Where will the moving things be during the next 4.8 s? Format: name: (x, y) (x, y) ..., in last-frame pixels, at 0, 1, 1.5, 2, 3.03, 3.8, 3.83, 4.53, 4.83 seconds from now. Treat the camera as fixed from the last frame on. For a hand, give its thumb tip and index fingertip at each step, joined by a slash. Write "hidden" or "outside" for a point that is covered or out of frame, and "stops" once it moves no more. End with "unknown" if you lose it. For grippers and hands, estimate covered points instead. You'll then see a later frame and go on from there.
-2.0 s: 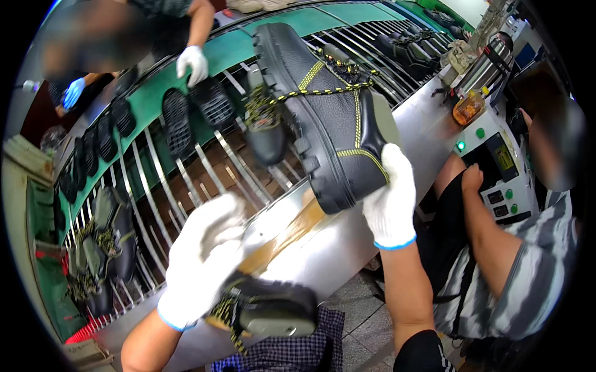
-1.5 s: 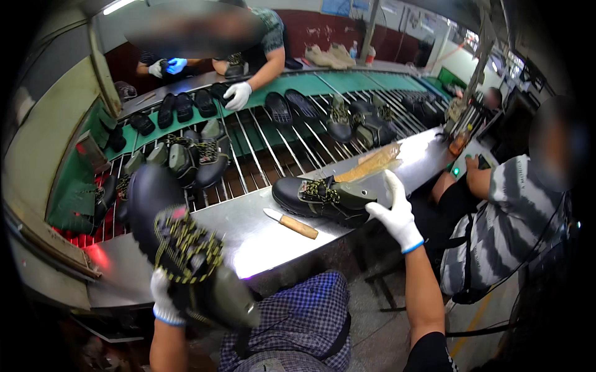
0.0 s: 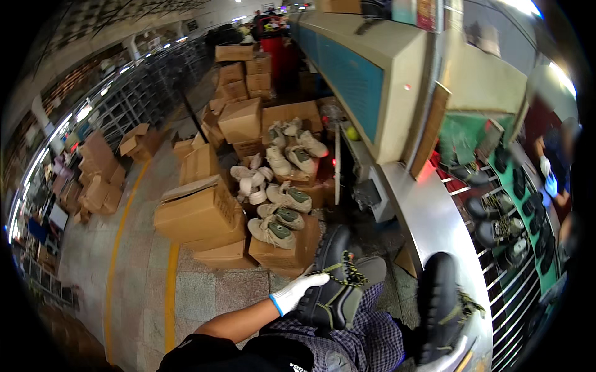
black work shoe with yellow laces: (332, 279) (263, 225) (277, 215) stops
black work shoe with yellow laces: (442, 307) (286, 199) (296, 207) stops
left hand: (325, 276)/(331, 272) (255, 219)/(257, 229) (279, 236)/(279, 231) (457, 313)/(481, 297) unknown
right hand: (467, 327)/(457, 315) (310, 200)/(307, 215) (328, 260)/(329, 261) outside/(487, 369) unknown

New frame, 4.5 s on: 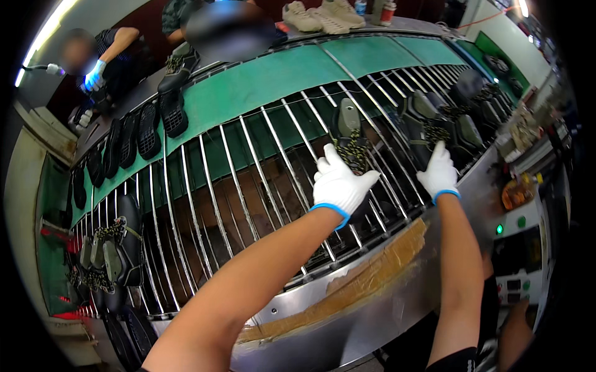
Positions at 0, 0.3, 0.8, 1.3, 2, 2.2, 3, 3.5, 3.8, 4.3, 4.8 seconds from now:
black rubber sole: (143, 335) (143, 335) (143, 335) (143, 335) (143, 335) (143, 335) (141, 371) outside outside stops
black lasted shoe upper with yellow laces: (352, 156) (352, 154) (132, 266) (101, 344) (101, 339) stops
black lasted shoe upper with yellow laces: (424, 130) (433, 129) outside hidden hidden outside outside outside outside outside outside
left hand: (376, 174)/(328, 148) (367, 152)/(338, 137) (95, 282)/(120, 276) (104, 348)/(92, 338) outside outside (107, 368)/(107, 353) outside outside outside outside
right hand: (423, 174)/(442, 143) (438, 160)/(444, 146) (427, 309)/(390, 279) outside outside outside outside outside outside outside outside

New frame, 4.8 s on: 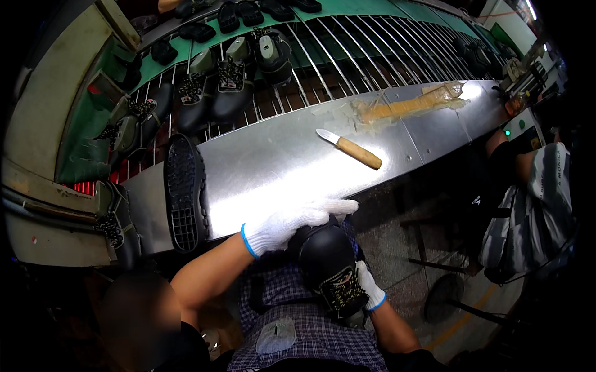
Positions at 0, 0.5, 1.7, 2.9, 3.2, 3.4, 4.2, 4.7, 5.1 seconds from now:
black rubber sole: (305, 240) (334, 231) (323, 256) (332, 252) (327, 253) (325, 253) (287, 227) (300, 246) (302, 252)
black lasted shoe upper with yellow laces: (335, 274) (361, 257) (333, 293) (347, 286) (344, 286) (337, 281) (269, 270) (268, 277) (271, 283)
left hand: (325, 219)/(349, 207) (371, 192)/(374, 182) (317, 267)/(311, 256) (318, 278)/(335, 233) (325, 300)/(314, 247) (327, 323)/(289, 250) (267, 253)/(270, 207) (278, 236)/(283, 214) (296, 223)/(285, 222)
right hand: (360, 259)/(328, 263) (374, 236)/(347, 237) (344, 284)/(345, 225) (380, 263)/(374, 213) (373, 271)/(369, 210) (411, 220)/(351, 203) (290, 225)/(287, 208) (279, 286)/(312, 239) (304, 269)/(310, 232)

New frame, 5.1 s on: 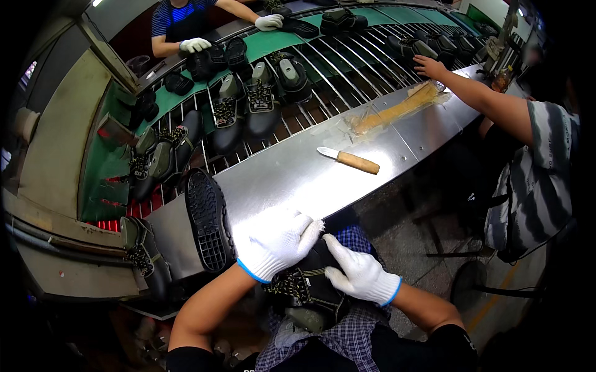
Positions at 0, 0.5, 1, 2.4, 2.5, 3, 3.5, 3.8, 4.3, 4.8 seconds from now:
black rubber sole: (326, 253) (324, 259) (307, 235) (307, 186) (301, 195) (330, 190) (358, 224) (374, 258) (374, 251) (299, 150)
black lasted shoe upper with yellow laces: (303, 284) (301, 287) (299, 283) (241, 240) (249, 238) (292, 210) (341, 260) (341, 270) (342, 260) (265, 163)
left hand: (317, 226)/(307, 227) (317, 236)/(311, 230) (280, 220)/(277, 206) (260, 286)/(223, 213) (272, 281)/(230, 215) (314, 266)/(259, 218) (348, 306)/(340, 272) (358, 320)/(369, 308) (354, 314)/(371, 303) (260, 199)/(233, 133)
right hand: (330, 268)/(330, 234) (339, 296)/(326, 263) (291, 271)/(302, 219) (369, 162)/(320, 133) (336, 220)/(291, 157) (330, 218)/(300, 172) (411, 276)/(373, 206) (388, 282)/(376, 259) (366, 230)/(376, 260) (300, 108)/(278, 103)

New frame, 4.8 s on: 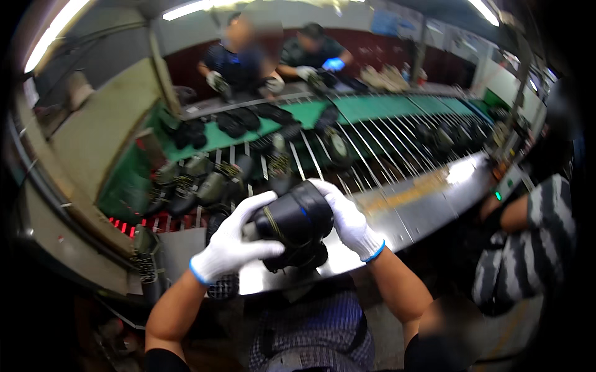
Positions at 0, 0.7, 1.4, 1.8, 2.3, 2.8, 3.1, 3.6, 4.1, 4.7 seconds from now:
black rubber sole: (315, 223) (287, 227) (264, 234) (297, 248) (304, 242) (292, 248) (311, 211) (394, 159) stops
black lasted shoe upper with yellow laces: (147, 265) (147, 265) (147, 265) (147, 265) (147, 265) (147, 265) (147, 265) (147, 265) (142, 268) (200, 300)
black lasted shoe upper with yellow laces: (289, 228) (264, 225) (253, 253) (295, 270) (301, 263) (291, 270) (310, 228) (385, 158) stops
wooden-handled knife: (353, 235) (353, 235) (354, 232) (337, 266) (301, 288) (335, 265) (351, 252) (375, 233) stops
left hand: (283, 253)/(272, 200) (261, 218)/(241, 176) (238, 255)/(207, 220) (287, 298)/(246, 274) (292, 284)/(285, 247) (242, 310)/(221, 293) (233, 291)/(210, 279) (141, 305)/(134, 297) (143, 288)/(152, 285) (177, 296)/(175, 271)
right hand: (324, 193)/(308, 184) (267, 172)/(254, 170) (364, 245)/(362, 230) (350, 273)/(340, 262) (307, 299)/(314, 290) (353, 237)/(346, 210) (351, 212)/(346, 203) (354, 176)/(359, 161) (234, 300)/(226, 283) (300, 273)/(266, 280)

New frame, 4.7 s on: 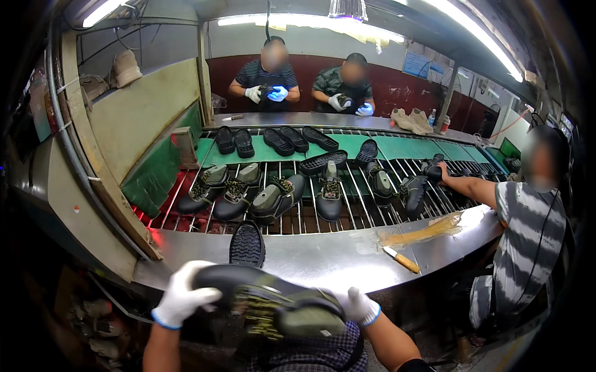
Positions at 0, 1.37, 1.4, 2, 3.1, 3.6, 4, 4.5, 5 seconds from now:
black rubber sole: (247, 253) (332, 308) (333, 307) (323, 314) (356, 297) (332, 314) (338, 316) (351, 309) (329, 306)
black lasted shoe upper with yellow laces: (265, 299) (342, 349) (341, 350) (333, 351) (346, 341) (351, 340) (355, 336) (348, 337) (312, 328)
left hand: (222, 295)/(217, 270) (343, 295)/(355, 300) (343, 294)/(355, 299) (339, 298)/(354, 299) (354, 325)/(354, 297) (328, 324)/(342, 300) (335, 340)/(348, 310) (350, 364)/(334, 315) (311, 319)/(319, 288)
right hand: (345, 285)/(304, 291) (362, 343)/(330, 348) (361, 343)/(330, 348) (353, 346)/(325, 355) (370, 322)/(367, 305) (375, 319)/(361, 294) (380, 317)/(368, 290) (397, 288)/(364, 282) (324, 335)/(347, 302)

